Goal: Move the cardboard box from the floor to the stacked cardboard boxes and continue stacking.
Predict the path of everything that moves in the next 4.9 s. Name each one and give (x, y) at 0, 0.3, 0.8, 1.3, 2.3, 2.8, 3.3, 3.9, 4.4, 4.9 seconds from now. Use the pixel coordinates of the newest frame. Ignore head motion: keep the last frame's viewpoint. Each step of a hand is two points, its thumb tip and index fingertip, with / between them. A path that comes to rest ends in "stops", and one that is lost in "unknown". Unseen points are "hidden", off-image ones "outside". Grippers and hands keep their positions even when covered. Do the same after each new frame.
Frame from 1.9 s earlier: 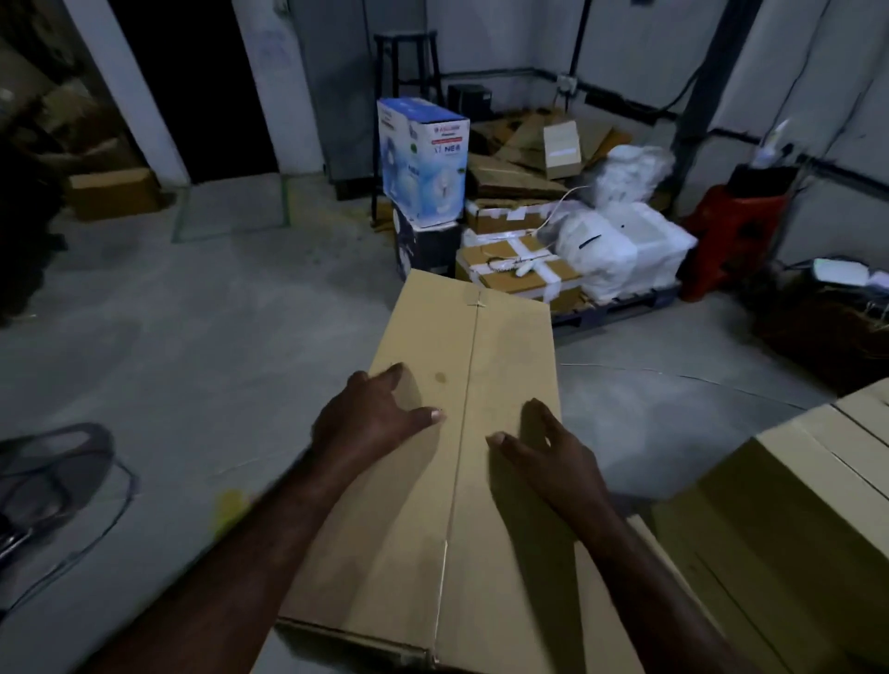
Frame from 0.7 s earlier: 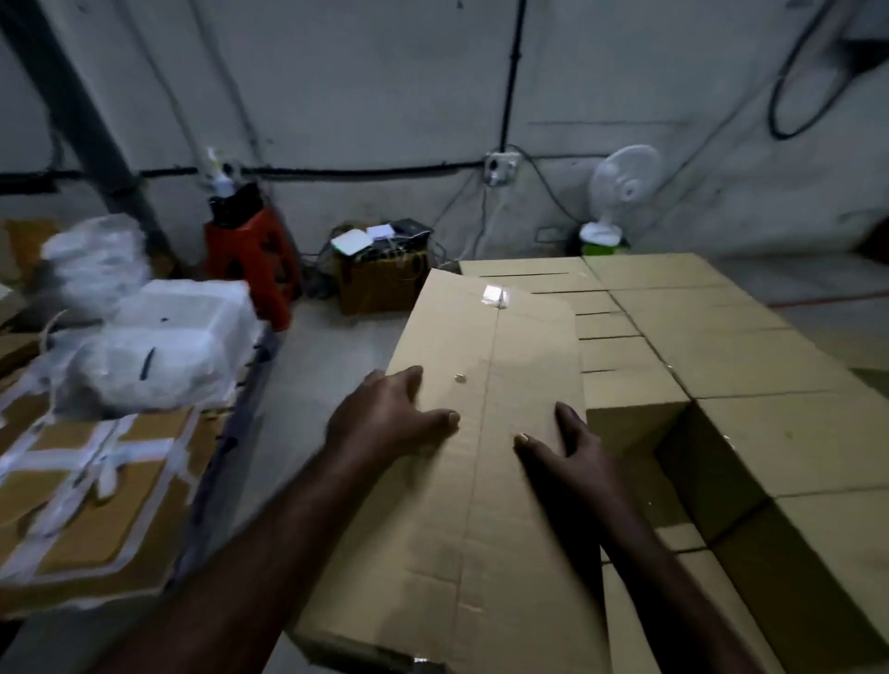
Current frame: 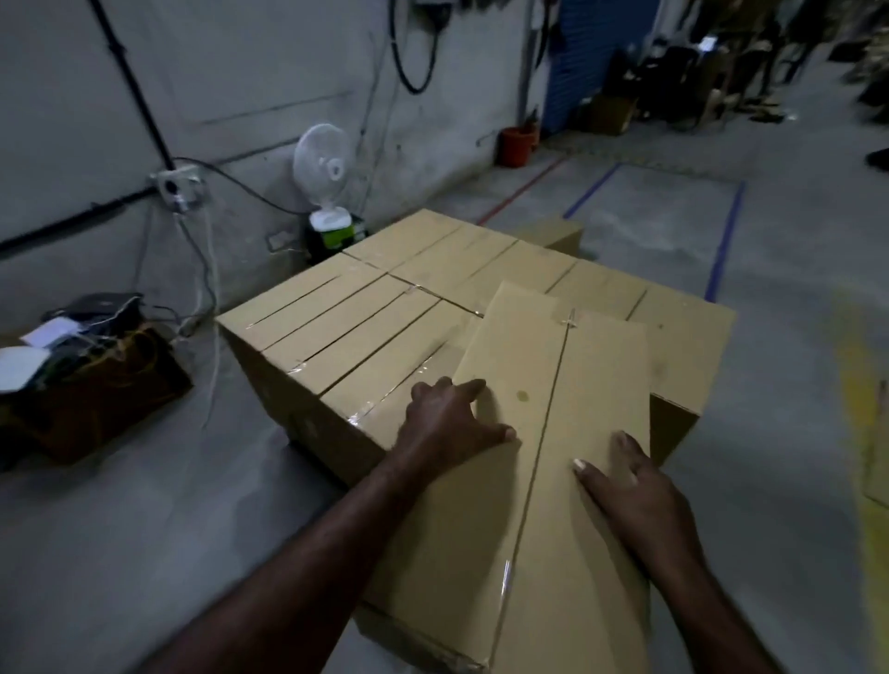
long taped cardboard box with a dark spot: (532, 466) (542, 433) (518, 412) (505, 403) (500, 412) (498, 410) (488, 423) (474, 460) stops
left hand: (513, 430)/(481, 377) (518, 417)/(502, 375) (491, 408)/(492, 379) (474, 406)/(479, 384) (445, 430)/(457, 413) (394, 467)/(422, 438) (393, 467)/(421, 434) (398, 466)/(423, 433) (400, 469)/(425, 437) (394, 467)/(418, 441)
right hand: (580, 456)/(622, 427) (574, 442)/(618, 429) (540, 432)/(578, 421) (514, 433)/(547, 422) (516, 433)/(548, 429) (463, 493)/(501, 485) (464, 553)/(485, 543) (470, 550)/(489, 548) (483, 548)/(489, 555) (483, 548)/(488, 552)

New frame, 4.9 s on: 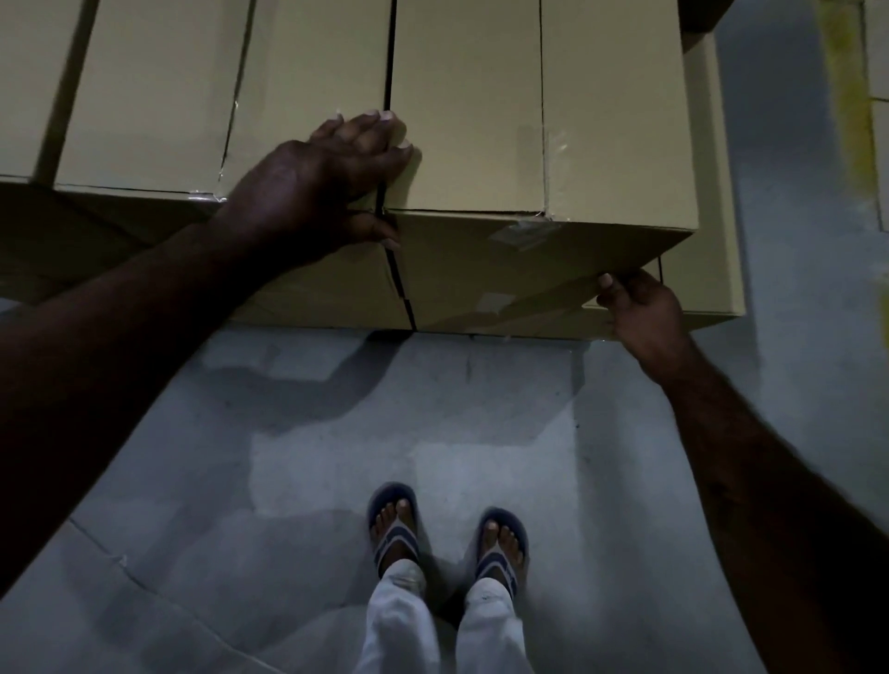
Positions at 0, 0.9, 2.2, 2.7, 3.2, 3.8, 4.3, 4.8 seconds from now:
long taped cardboard box with a dark spot: (538, 118) (542, 100) outside outside outside outside hidden hidden
left hand: (380, 236)/(397, 141) (389, 230)/(408, 150) (385, 242)/(416, 157) (413, 192)/(416, 171) outside outside outside unknown
right hand: (602, 273)/(598, 275) (617, 268)/(610, 270) (630, 170)/(698, 140) (622, 170)/(696, 142) outside outside unknown

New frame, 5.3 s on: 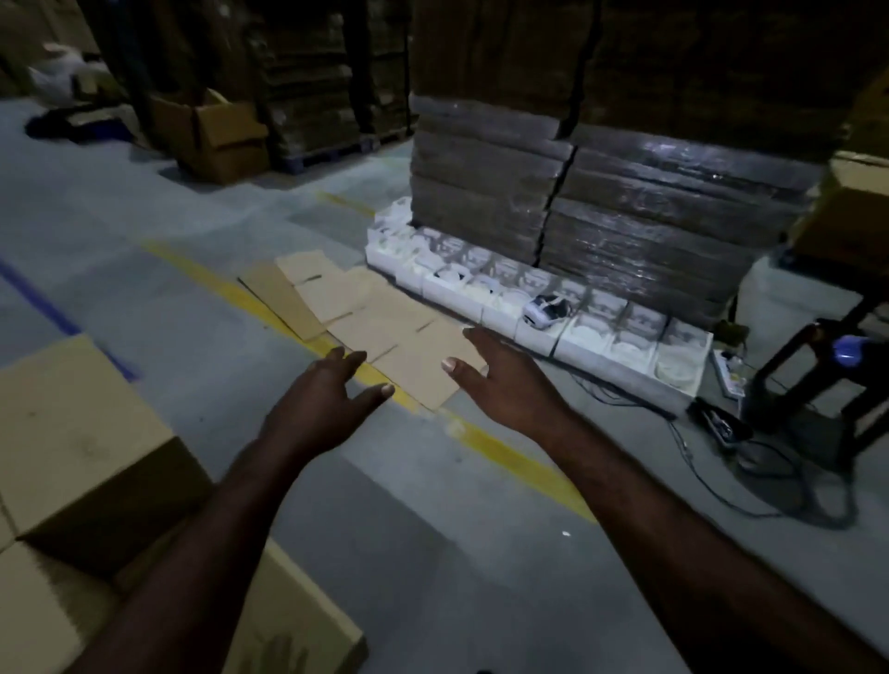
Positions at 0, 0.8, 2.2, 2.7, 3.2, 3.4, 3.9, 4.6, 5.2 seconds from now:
left hand: (390, 386)/(363, 348) (367, 275)/(344, 271) outside outside outside outside outside outside outside
right hand: (448, 361)/(466, 330) (403, 260)/(413, 252) (29, 179)/(28, 181) outside outside outside outside outside outside

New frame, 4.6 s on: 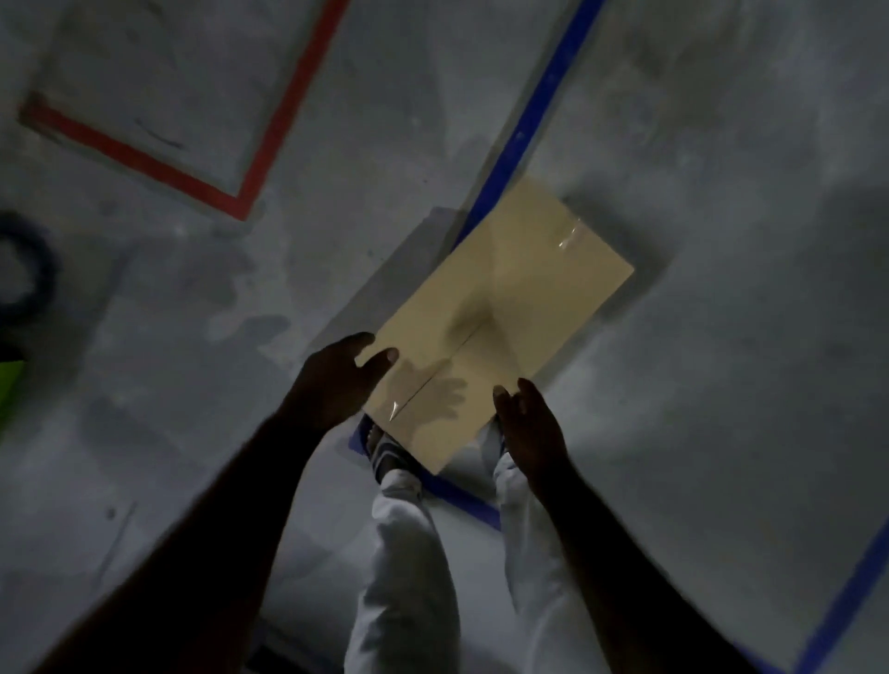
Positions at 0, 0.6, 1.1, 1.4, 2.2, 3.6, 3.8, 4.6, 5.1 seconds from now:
long plain taped cardboard box: (486, 320) (499, 324) (577, 357) (661, 421) outside hidden hidden hidden hidden
left hand: (395, 344)/(373, 329) (438, 325)/(418, 274) (522, 258)/(487, 158) unknown
right hand: (497, 374)/(514, 383) (502, 361)/(542, 350) (768, 366)/(804, 307) unknown

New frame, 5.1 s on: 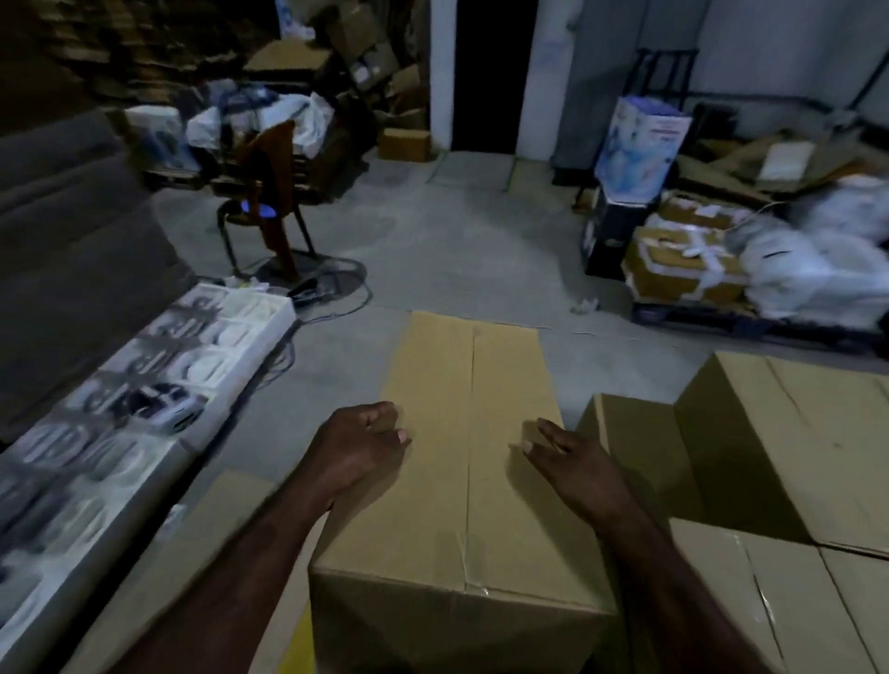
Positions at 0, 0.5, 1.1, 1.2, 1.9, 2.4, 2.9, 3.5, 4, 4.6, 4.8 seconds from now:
long plain taped cardboard box: (465, 466) (543, 316) (627, 232) (635, 229) (708, 231) (737, 290) (750, 299) (718, 339) (701, 388) (699, 406) (696, 406)
left hand: (409, 432)/(397, 408) (518, 279)/(513, 266) (612, 201)/(616, 195) (622, 197)/(628, 191) (725, 200)/(750, 203) (781, 265)/(815, 279) (787, 289)/(816, 307) (752, 322)/(777, 344) (732, 365)/(745, 386) (727, 379)/(726, 383) (710, 362)/(727, 387)
right hand: (530, 442)/(539, 418) (577, 310)/(594, 322) (660, 221)/(679, 241) (669, 228)/(688, 240) (727, 231)/(757, 256) (740, 297)/(753, 322) (713, 298)/(713, 311) (673, 339)/(666, 353) (654, 370)/(636, 388) (646, 388)/(640, 403) (647, 389)/(634, 404)

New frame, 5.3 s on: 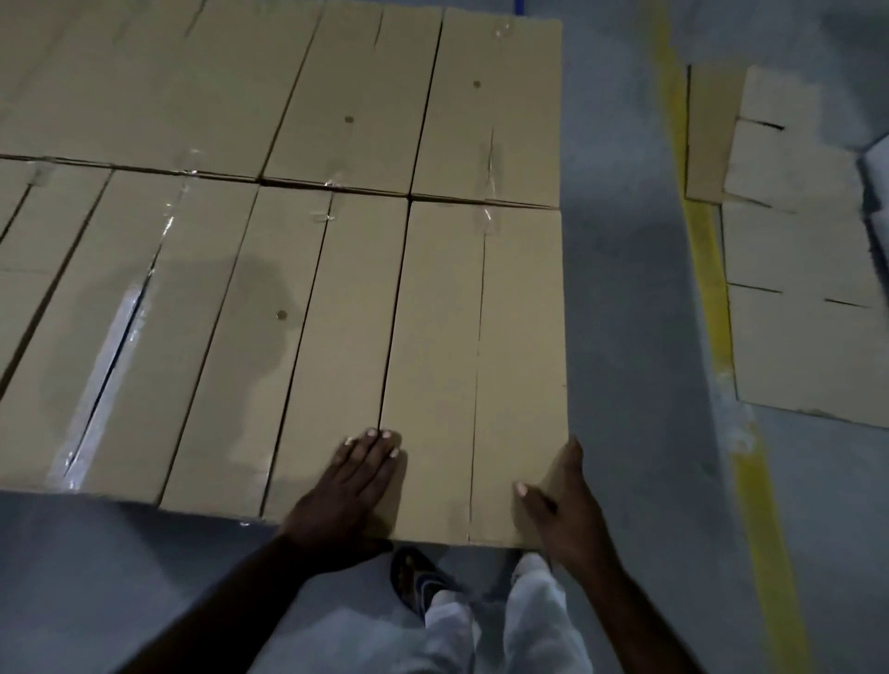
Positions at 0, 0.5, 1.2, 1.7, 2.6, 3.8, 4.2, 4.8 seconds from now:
long plain taped cardboard box: (476, 361) (478, 376) (472, 409) (476, 394) (485, 325) (442, 346) (450, 386) (479, 373)
left hand: (393, 551)/(392, 459) (374, 547)/(390, 451) (378, 529)/(387, 465) (410, 520)/(400, 440) (570, 235)/(545, 192) unknown
right hand: (519, 479)/(574, 436) (511, 550)/(559, 474) (518, 547)/(565, 484) (524, 508)/(567, 466) (533, 315)/(558, 302) (545, 303)/(523, 323) (523, 442)/(520, 447) (534, 546)/(531, 520)

